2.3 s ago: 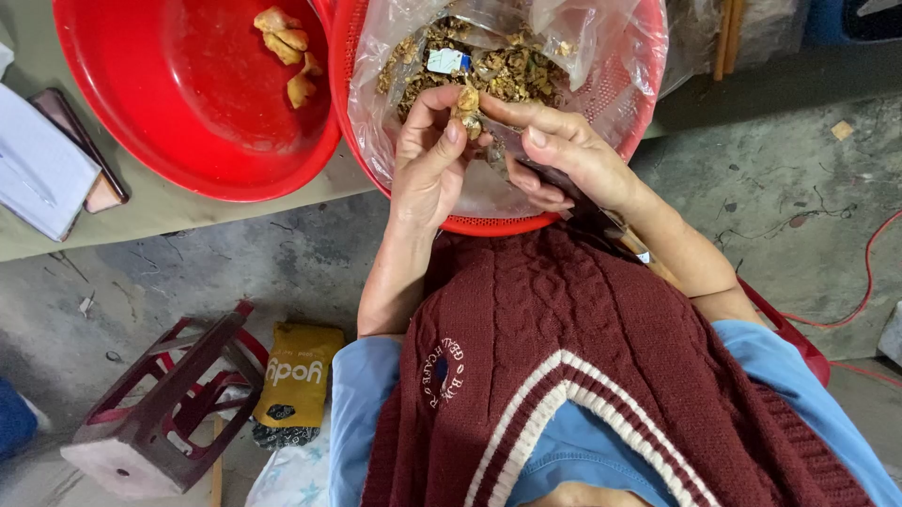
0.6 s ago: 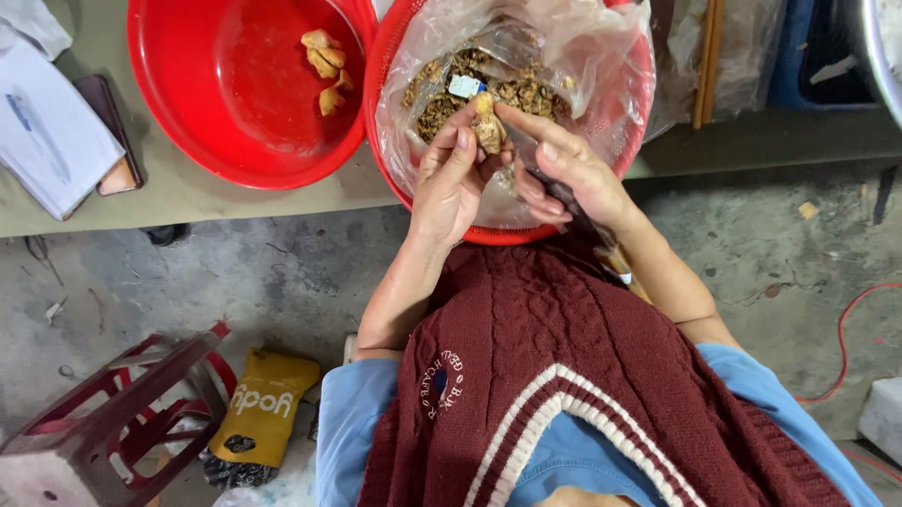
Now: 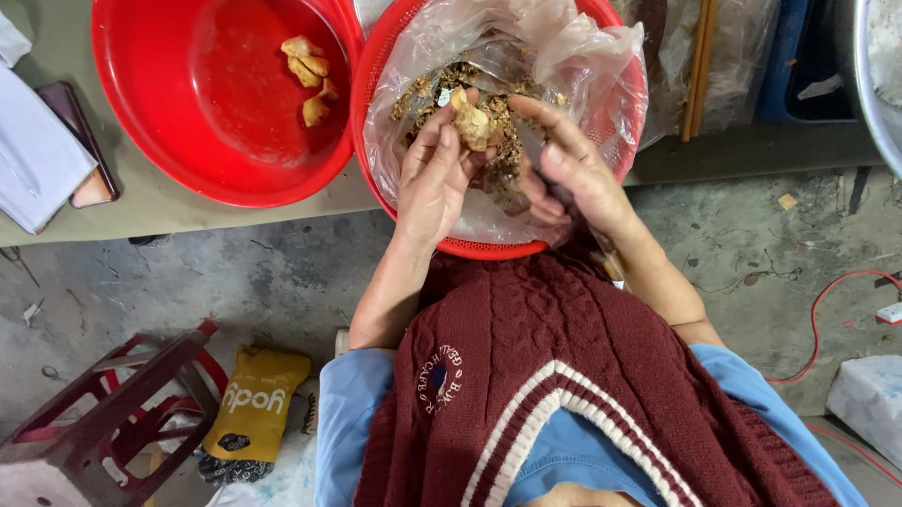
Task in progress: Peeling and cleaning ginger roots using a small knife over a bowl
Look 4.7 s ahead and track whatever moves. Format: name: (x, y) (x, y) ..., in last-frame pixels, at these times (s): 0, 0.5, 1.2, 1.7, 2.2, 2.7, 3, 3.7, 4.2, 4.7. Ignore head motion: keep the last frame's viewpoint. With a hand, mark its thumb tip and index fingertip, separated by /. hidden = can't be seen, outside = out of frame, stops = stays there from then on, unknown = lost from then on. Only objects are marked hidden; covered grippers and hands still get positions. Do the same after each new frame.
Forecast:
knobby ginger piece: (471, 121) (478, 133) (480, 135) (476, 131) (476, 128) (479, 129) (477, 135) (472, 127) (485, 134) (487, 142)
left hand: (448, 132)/(465, 93) (463, 142)/(471, 105) (469, 145)/(471, 126) (480, 151)/(466, 118) (478, 145)/(470, 115) (485, 150)/(466, 120) (480, 152)/(463, 125) (470, 140)/(472, 95) (473, 141)/(473, 114) (489, 161)/(470, 130)
right hand: (549, 154)/(515, 101) (546, 153)/(504, 116) (537, 164)/(507, 125) (529, 185)/(506, 120) (529, 182)/(505, 119) (529, 183)/(512, 101) (550, 156)/(512, 114) (537, 163)/(515, 123) (550, 159)/(515, 114) (554, 157)/(503, 117)

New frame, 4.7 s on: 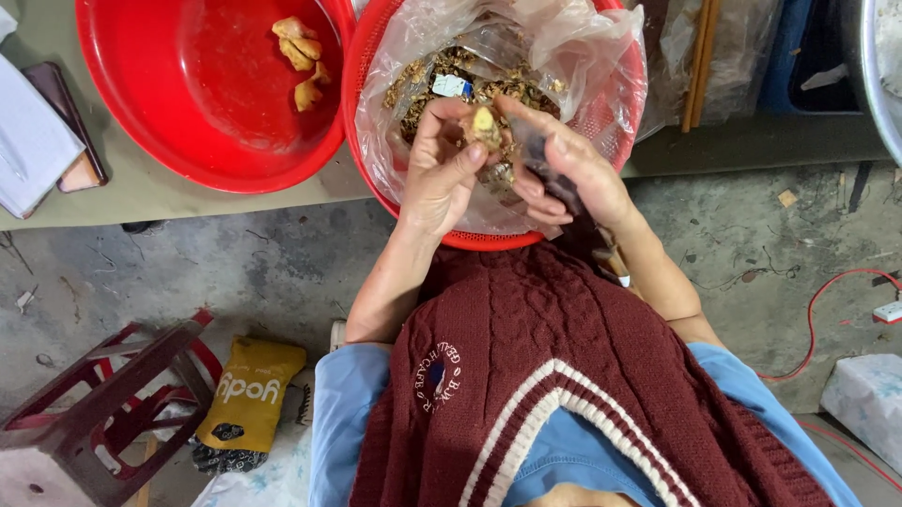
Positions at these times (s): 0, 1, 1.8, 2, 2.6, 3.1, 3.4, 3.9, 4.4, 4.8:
knobby ginger piece: (483, 128) (481, 125) (473, 128) (476, 138) (475, 136) (478, 121) (483, 135) (501, 125) (514, 148) (511, 142)
wooden-handled knife: (572, 201) (564, 209) (560, 213) (567, 213) (570, 215) (566, 211) (567, 211) (535, 185) stops
left hand: (485, 148)/(466, 115) (488, 145)/(466, 109) (470, 147)/(458, 112) (474, 153)/(466, 117) (472, 152)/(472, 116) (476, 136)/(475, 102) (473, 151)/(479, 116) (498, 148)/(494, 104) (503, 170)/(507, 132) (502, 158)/(502, 124)
right hand: (551, 144)/(500, 102) (537, 164)/(494, 106) (528, 170)/(488, 112) (539, 160)/(494, 119) (533, 165)/(491, 125) (541, 163)/(498, 106) (539, 167)/(495, 112) (496, 196)/(524, 102) (497, 192)/(521, 123) (494, 197)/(524, 110)

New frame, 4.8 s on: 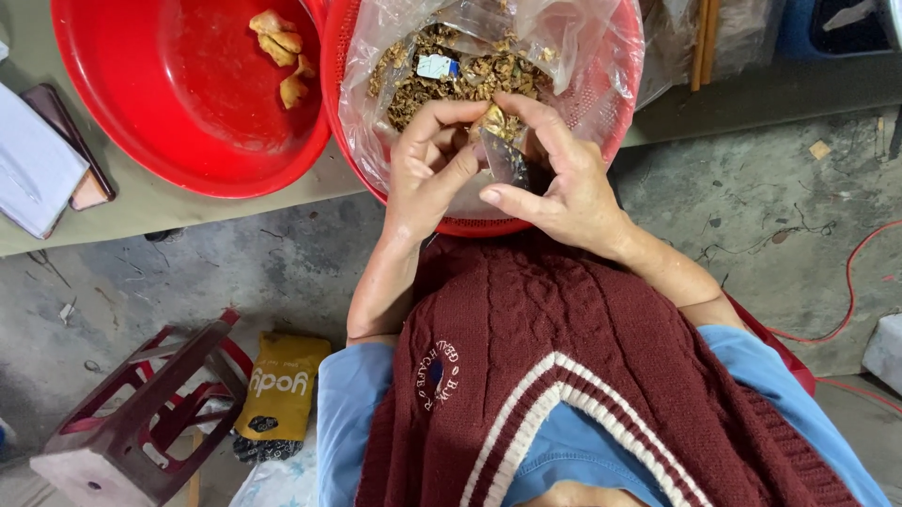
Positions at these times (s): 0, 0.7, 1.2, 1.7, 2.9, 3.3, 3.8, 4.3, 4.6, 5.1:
knobby ginger piece: (493, 124) (486, 149) (484, 145) (483, 107) (494, 127) (491, 155) (484, 128) (479, 125) (484, 129) (473, 113)
wooden-handled knife: (519, 172) (524, 158) (519, 158) (519, 161) (521, 171) (525, 164) (526, 166) (577, 219) (538, 160) (559, 203)
left hand: (485, 143)/(482, 106) (504, 172)/(491, 140) (495, 162)/(484, 138) (480, 133)/(472, 85) (483, 147)/(482, 111) (496, 166)/(495, 132) (482, 144)/(483, 108) (465, 143)/(474, 98) (475, 150)/(474, 113) (489, 138)/(456, 93)
right hand: (479, 184)/(501, 89) (487, 170)/(503, 120) (488, 177)/(500, 117) (496, 175)/(510, 82) (490, 185)/(506, 108) (492, 178)/(520, 123) (495, 186)/(507, 108) (531, 154)/(520, 110) (501, 165)/(505, 96) (521, 168)/(495, 98)

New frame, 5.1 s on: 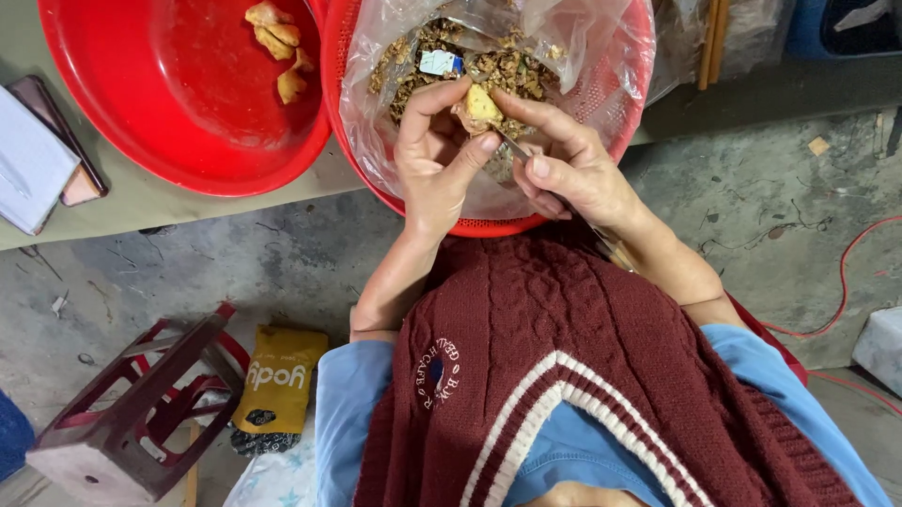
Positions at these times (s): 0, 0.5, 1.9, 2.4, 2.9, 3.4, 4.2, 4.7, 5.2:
knobby ginger piece: (479, 110) (474, 112) (489, 130) (475, 117) (454, 121) (443, 132) (455, 111) (465, 111) (476, 111)
wooden-handled knife: (567, 203) (563, 193) (540, 165) (601, 140) (583, 146) (532, 171) (508, 172) (514, 165) (515, 167)
left hand: (495, 135)/(462, 89) (490, 131)/(459, 95) (505, 153)/(482, 111) (471, 133)/(466, 82) (449, 137)/(446, 88) (445, 151)/(433, 104) (464, 143)/(438, 94) (490, 158)/(470, 123) (483, 137)/(464, 92)
right hand: (528, 167)/(501, 95) (529, 151)/(496, 93) (511, 167)/(507, 110) (620, 14)/(553, 39) (621, 12)/(556, 35) (525, 136)/(480, 65) (479, 196)/(489, 101) (486, 191)/(511, 128) (485, 196)/(503, 104)

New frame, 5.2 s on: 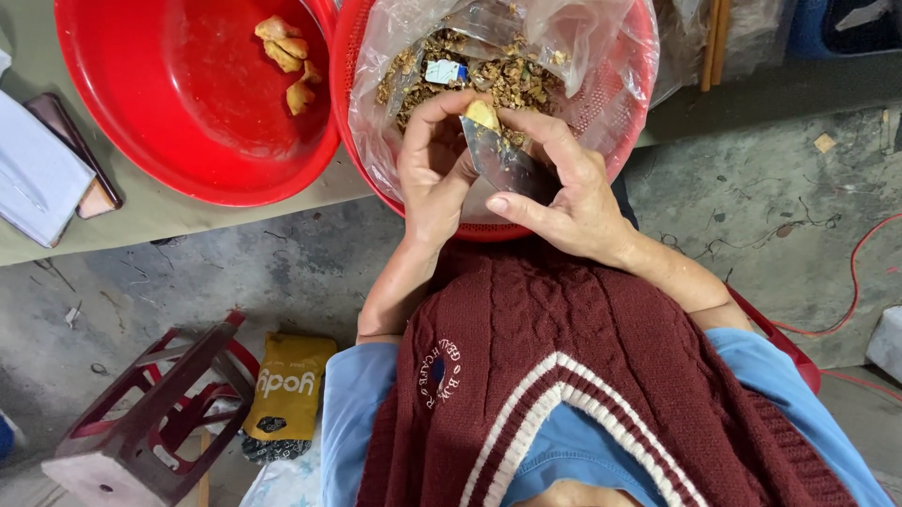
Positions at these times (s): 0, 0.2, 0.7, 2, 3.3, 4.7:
knobby ginger piece: (482, 118) (498, 129) (491, 116) (493, 119) (518, 135) (508, 147)
wooden-handled knife: (521, 172) (527, 169) (527, 177) (526, 178) (535, 174) (591, 196)
left hand: (490, 143)/(470, 100) (500, 164)/(481, 121) (495, 145)/(481, 91) (489, 147)/(481, 103) (511, 171)/(498, 137) (490, 151)/(506, 111)
right hand: (493, 200)/(508, 111) (498, 194)/(518, 128) (507, 204)/(515, 102) (504, 208)/(516, 105) (517, 202)/(527, 122) (562, 144)/(551, 85)

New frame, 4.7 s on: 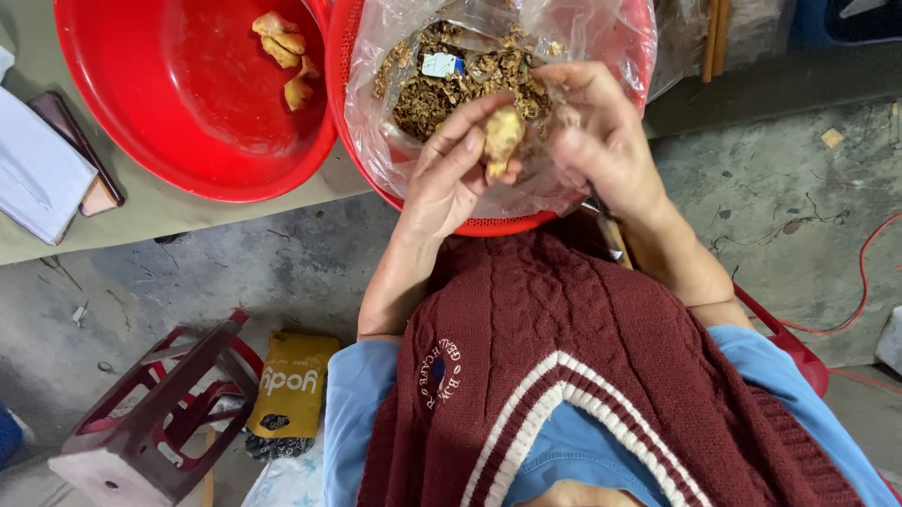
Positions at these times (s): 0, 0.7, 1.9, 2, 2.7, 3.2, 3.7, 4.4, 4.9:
knobby ginger piece: (502, 138) (503, 120) (479, 128) (476, 119) (481, 116) (481, 111) (480, 105) (486, 113) (493, 116)
wooden-handled knife: (585, 186) (575, 182) (581, 164) (563, 162) (571, 212) (563, 192) (527, 166) stops
left hand: (483, 142)/(500, 102) (488, 129)/(494, 86) (465, 134)/(480, 96) (464, 128)/(472, 90) (463, 127)/(473, 81) (463, 127)/(473, 89) (470, 134)/(466, 91) (489, 139)/(473, 106) (494, 146)/(474, 113)
right hand: (554, 132)/(544, 73) (556, 166)/(518, 97) (570, 130)/(528, 122) (549, 150)/(513, 82) (516, 182)/(498, 73) (534, 166)/(497, 78) (499, 187)/(504, 88) (497, 190)/(506, 99) (498, 190)/(512, 102)

